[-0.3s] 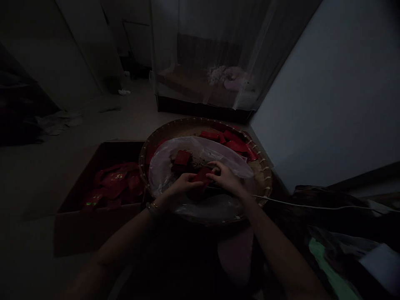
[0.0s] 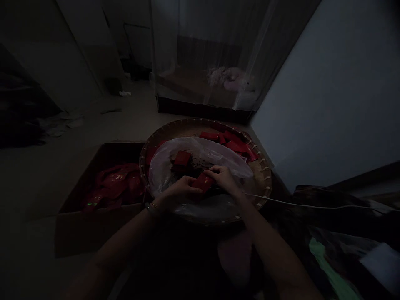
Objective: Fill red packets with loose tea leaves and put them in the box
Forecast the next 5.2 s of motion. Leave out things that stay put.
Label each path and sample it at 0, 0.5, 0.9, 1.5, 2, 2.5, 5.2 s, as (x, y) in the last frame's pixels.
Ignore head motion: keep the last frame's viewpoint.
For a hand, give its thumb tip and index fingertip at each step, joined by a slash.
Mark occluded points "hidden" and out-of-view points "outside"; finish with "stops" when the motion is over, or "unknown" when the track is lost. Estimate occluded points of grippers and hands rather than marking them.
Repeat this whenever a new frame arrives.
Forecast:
black corded heat sealer: (219, 190) (219, 185) (228, 177) (224, 179) (223, 180) (223, 181) (229, 189)
left hand: (204, 193)/(202, 191) (201, 191)/(201, 187) (201, 195)/(202, 191) (202, 201)/(204, 198) stops
right hand: (205, 169)/(205, 174) (216, 193)/(213, 182) (221, 179)/(218, 172) (211, 182)/(210, 174) (213, 179)/(212, 173) (215, 181)/(213, 174) (206, 175)/(202, 181)

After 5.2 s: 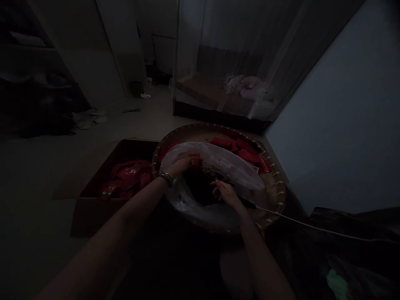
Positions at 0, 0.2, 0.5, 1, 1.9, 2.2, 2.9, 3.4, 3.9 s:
red foil tea packet: hidden hidden (209, 177) (213, 181) (212, 183) (194, 164) (199, 174) (204, 185) (200, 187)
right hand: (216, 180)/(210, 186) (216, 180)/(211, 183) (211, 182)/(210, 176) (213, 185)/(213, 178) (212, 179)/(214, 185) (209, 184)/(208, 186) (211, 182)/(212, 176) stops

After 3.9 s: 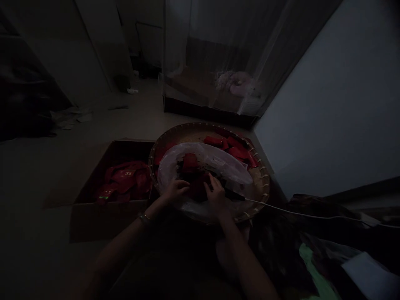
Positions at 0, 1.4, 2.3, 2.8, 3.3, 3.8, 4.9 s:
red foil tea packet: (197, 185) (199, 189) (187, 175) (187, 172) (192, 180) (191, 180) (190, 176)
stack of flat red packets: (190, 162) (190, 162) (190, 162) (191, 160) (201, 157) stops
black corded heat sealer: (229, 193) (229, 193) (225, 185) stops
left hand: (189, 188)/(191, 186) (192, 193)/(198, 182) (187, 180)/(188, 170) (185, 178)/(186, 168) (189, 186)/(194, 175) (188, 187)/(194, 175) (187, 183)/(189, 171)
right hand: (206, 182)/(207, 173) (200, 189)/(193, 189) (221, 191)/(219, 178) (194, 175)/(194, 167) (202, 163)/(198, 157) (178, 161)/(179, 159) (202, 201)/(197, 182)

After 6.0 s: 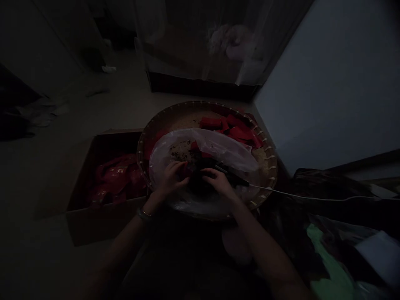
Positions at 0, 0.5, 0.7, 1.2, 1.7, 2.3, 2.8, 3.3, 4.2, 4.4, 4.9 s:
left hand: (188, 176)/(188, 163) (191, 177)/(191, 165) (191, 178)/(192, 165) (191, 178)/(192, 166) (191, 178)/(192, 166) (193, 181)/(195, 168) (194, 183)/(196, 169) (193, 182)/(195, 169) stops
right hand: (202, 178)/(201, 171) (213, 169)/(208, 168) (212, 174)/(210, 167) (205, 181)/(207, 172) (212, 171)/(207, 170) (221, 181)/(209, 167) (208, 178)/(198, 168) (207, 175)/(200, 167) (202, 173)/(198, 165) (195, 183)/(194, 176) (202, 178)/(198, 179)

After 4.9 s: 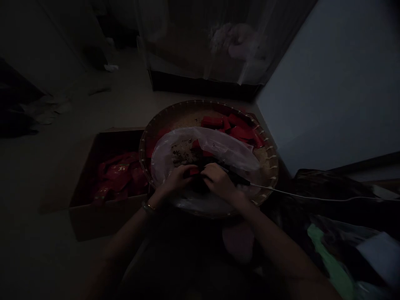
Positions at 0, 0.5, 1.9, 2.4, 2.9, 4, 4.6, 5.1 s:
red foil tea packet: (194, 172) (196, 174) (208, 182) (204, 175) (205, 175) (212, 180) stops
left hand: (194, 178)/(197, 167) (196, 182)/(196, 178) (207, 184)/(205, 185) (203, 183)/(204, 179) (202, 176)/(205, 175) (208, 175)/(211, 177) (208, 177)/(210, 180) (207, 177)/(209, 181)
right hand: (204, 176)/(199, 177) (213, 163)/(211, 167) (206, 166)/(209, 173) (224, 179)/(223, 163) (229, 176)/(226, 168) (222, 176)/(220, 169) (223, 177)/(221, 171) (222, 178)/(220, 173)

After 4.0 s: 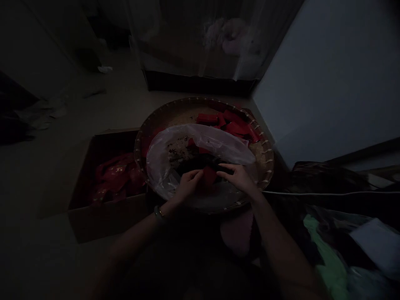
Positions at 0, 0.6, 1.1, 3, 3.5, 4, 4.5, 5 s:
red foil tea packet: hidden hidden hidden hidden (198, 149) (186, 165) (191, 168) (188, 170)
right hand: (217, 172)/(216, 166) (218, 173)/(216, 167) (217, 174)/(215, 169) (217, 179)/(218, 168) (203, 156)/(200, 146) (193, 174)/(191, 174) (196, 161)/(191, 153) (195, 164)/(199, 152)

